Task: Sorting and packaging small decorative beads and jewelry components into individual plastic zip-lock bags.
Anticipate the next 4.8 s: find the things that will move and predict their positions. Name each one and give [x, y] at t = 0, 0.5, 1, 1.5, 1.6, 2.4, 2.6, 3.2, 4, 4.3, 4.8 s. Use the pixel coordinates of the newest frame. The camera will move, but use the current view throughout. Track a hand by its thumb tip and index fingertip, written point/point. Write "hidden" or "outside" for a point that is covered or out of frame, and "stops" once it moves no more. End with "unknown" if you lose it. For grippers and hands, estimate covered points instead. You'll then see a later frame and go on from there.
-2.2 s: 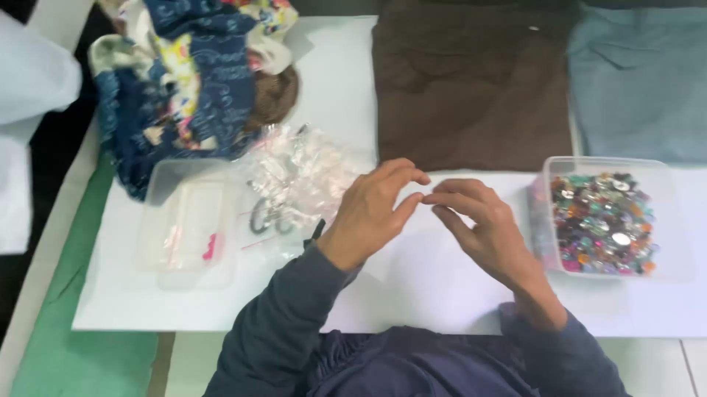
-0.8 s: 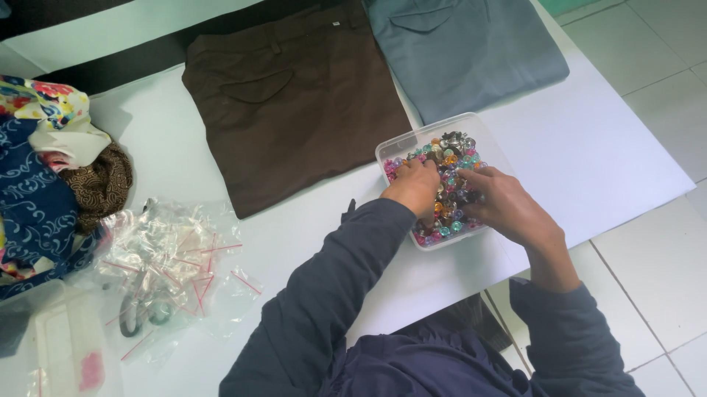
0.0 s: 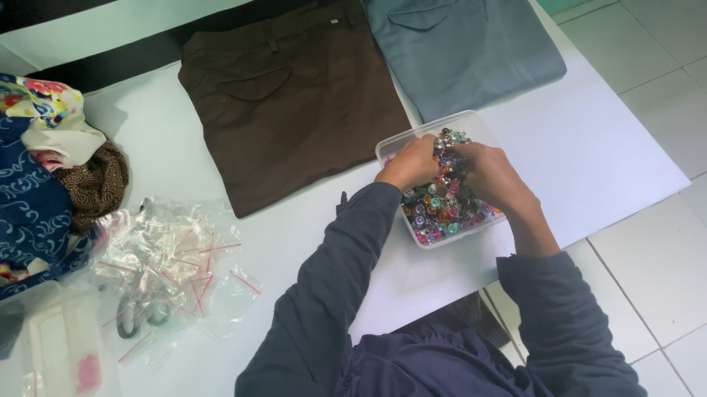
dark shiny button: hidden hidden hidden hidden hidden [430, 176] [426, 177] [322, 233] hidden hidden hidden
left hand: [430, 163]/[431, 144] [421, 187]/[449, 170] [429, 179]/[437, 180] [412, 171]/[415, 168] [411, 170]/[413, 168] [421, 177]/[431, 176] [421, 181]/[429, 179] [314, 233]/[318, 228] [334, 224]/[335, 217] [418, 195]/[419, 189] [423, 192]/[419, 190]
right hand: [475, 170]/[450, 146] [483, 188]/[454, 179] [461, 182]/[451, 175] [437, 167]/[434, 166] [439, 168]/[437, 166] [437, 176]/[434, 172] [434, 181]/[431, 172] [329, 237]/[327, 229] [352, 247]/[346, 238] [447, 198]/[443, 190] [446, 194]/[446, 185]

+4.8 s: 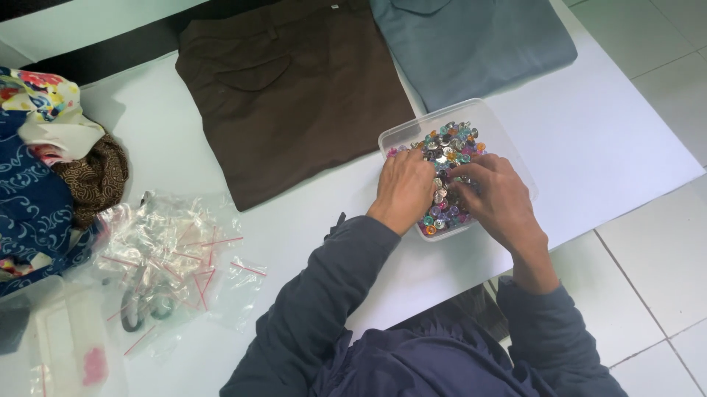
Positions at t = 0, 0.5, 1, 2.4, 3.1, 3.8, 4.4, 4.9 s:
dark shiny button: hidden [437, 179] [340, 225] hidden hidden hidden hidden hidden
left hand: [429, 184]/[425, 181] [429, 182]/[428, 177] [331, 229]/[333, 223] [426, 173]/[425, 172] [421, 160]/[417, 159] [426, 168]/[426, 170] [427, 182]/[427, 181] [426, 194]/[428, 192]
right hand: [453, 186]/[453, 176] [441, 181]/[443, 177] [351, 226]/[348, 220] [452, 165]/[447, 156] [455, 168]/[449, 159] [446, 160]/[446, 161] [448, 178]/[441, 174] [437, 190]/[438, 185]

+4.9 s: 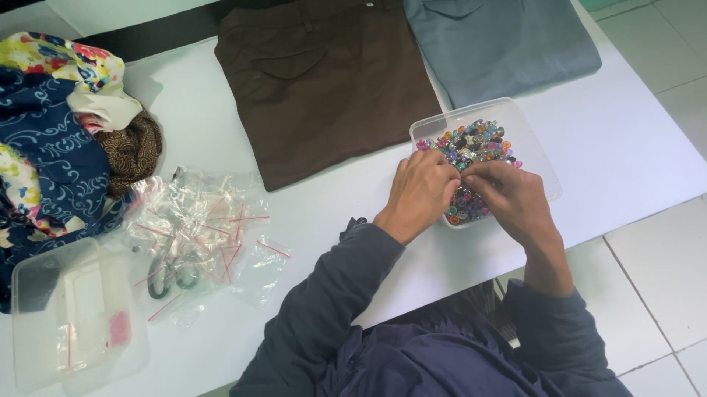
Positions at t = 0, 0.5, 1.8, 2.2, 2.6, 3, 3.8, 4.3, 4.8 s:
dark shiny button: [461, 179] [367, 213] [356, 215] stops
dark shiny button: hidden hidden hidden [465, 176] [436, 185] [364, 217] [359, 219] stops
left hand: [454, 182]/[455, 181] [350, 220]/[353, 212] [459, 189]/[451, 182] [455, 182]/[450, 179] [423, 190]/[427, 183] [348, 230]/[350, 216] [412, 188]/[417, 175] [472, 153]/[471, 140] [464, 145]/[466, 138]
right hand: [466, 178]/[466, 175] [372, 213]/[360, 207] [472, 189]/[466, 179] [470, 183]/[470, 176] [440, 189]/[438, 180] [376, 215]/[370, 212] [438, 198]/[432, 191] [495, 140]/[487, 133] [487, 134]/[487, 130]

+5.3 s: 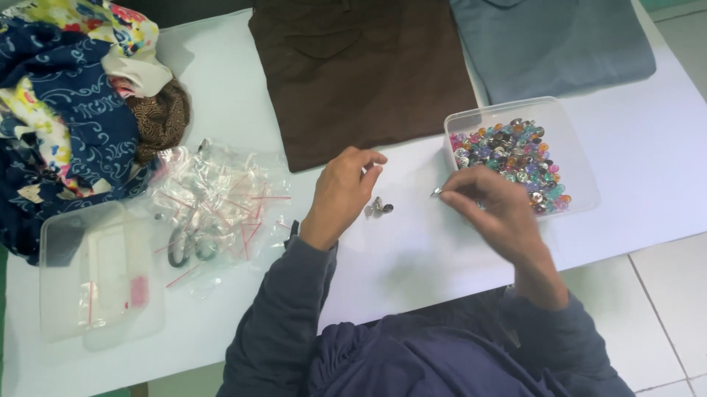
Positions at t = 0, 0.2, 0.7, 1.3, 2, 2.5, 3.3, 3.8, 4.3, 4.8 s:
dark shiny button: [436, 192] [390, 201] [387, 203] [387, 203] [388, 202] hidden hidden hidden hidden hidden
dark shiny button: hidden hidden hidden hidden hidden [505, 168] [395, 212] stops
left hand: [376, 169]/[379, 161] [362, 205]/[363, 189] [369, 217]/[374, 199] [402, 198]/[407, 177] [511, 173]/[511, 171] [496, 168]/[499, 166] [368, 224]/[372, 200] [368, 222]/[371, 202] [367, 224]/[368, 201] [388, 208]/[393, 188]
right hand: [445, 195]/[444, 188] [398, 202]/[398, 197] [396, 199]/[396, 199] [421, 213]/[410, 205] [522, 176]/[523, 169] [506, 169]/[508, 166] [403, 210]/[401, 207] [402, 210]/[401, 206] [402, 212]/[401, 204] [405, 225]/[401, 210]

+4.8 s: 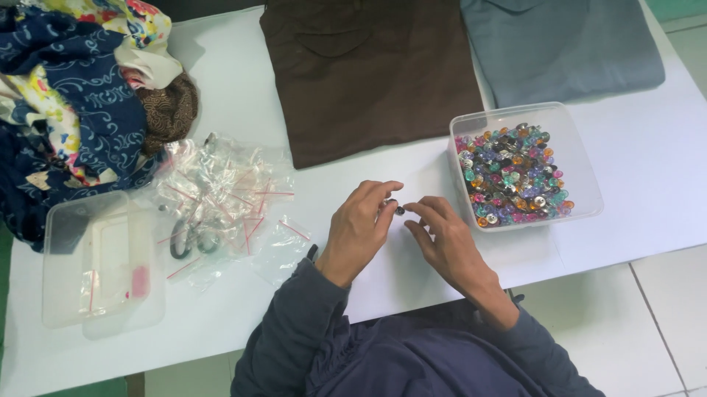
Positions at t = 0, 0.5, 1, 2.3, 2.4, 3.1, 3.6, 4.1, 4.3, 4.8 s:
left hand: [393, 205]/[399, 185] [508, 179]/[518, 182] [493, 165]/[501, 166] [381, 218]/[383, 198] [377, 223]/[380, 197] [380, 223]/[386, 202] [398, 188]/[416, 178] [520, 150]/[529, 151] [509, 155]/[514, 149] [499, 169]/[499, 168]
right hand: [409, 223]/[406, 208] [543, 190]/[538, 180] [520, 182]/[519, 170] [409, 204]/[402, 198] [414, 202]/[405, 195] [407, 203]/[399, 197] [434, 215]/[414, 198] [563, 157]/[548, 143] [538, 154]/[525, 145] [526, 166]/[519, 161]

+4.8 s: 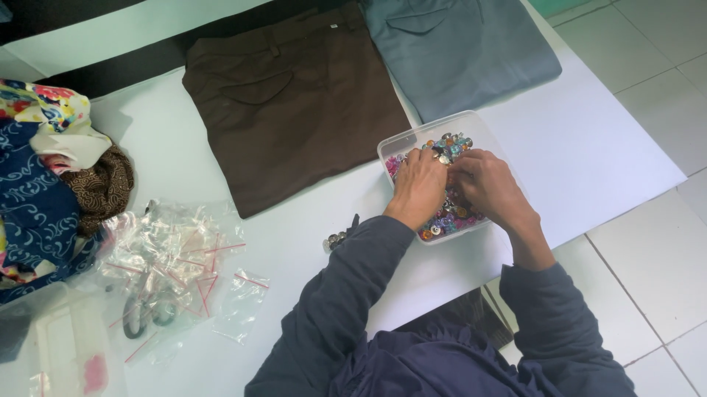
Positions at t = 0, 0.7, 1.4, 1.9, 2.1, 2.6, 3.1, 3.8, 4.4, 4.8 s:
dark shiny button: hidden [358, 225] [351, 241] [349, 239] [349, 237] [349, 238] stops
left hand: [434, 181]/[434, 179] [353, 225]/[357, 218] [343, 252]/[342, 234] [340, 253]/[336, 232] [338, 254]/[332, 234] [333, 259]/[327, 236] [329, 258]/[325, 239] stops
right hand: [455, 174]/[449, 170] [364, 234]/[357, 222] [359, 246]/[351, 235] [355, 246]/[347, 230] [353, 246]/[347, 228] [348, 248]/[344, 227] [345, 249]/[342, 228] [348, 251]/[344, 229] [343, 249]/[339, 229] [339, 251]/[337, 229]

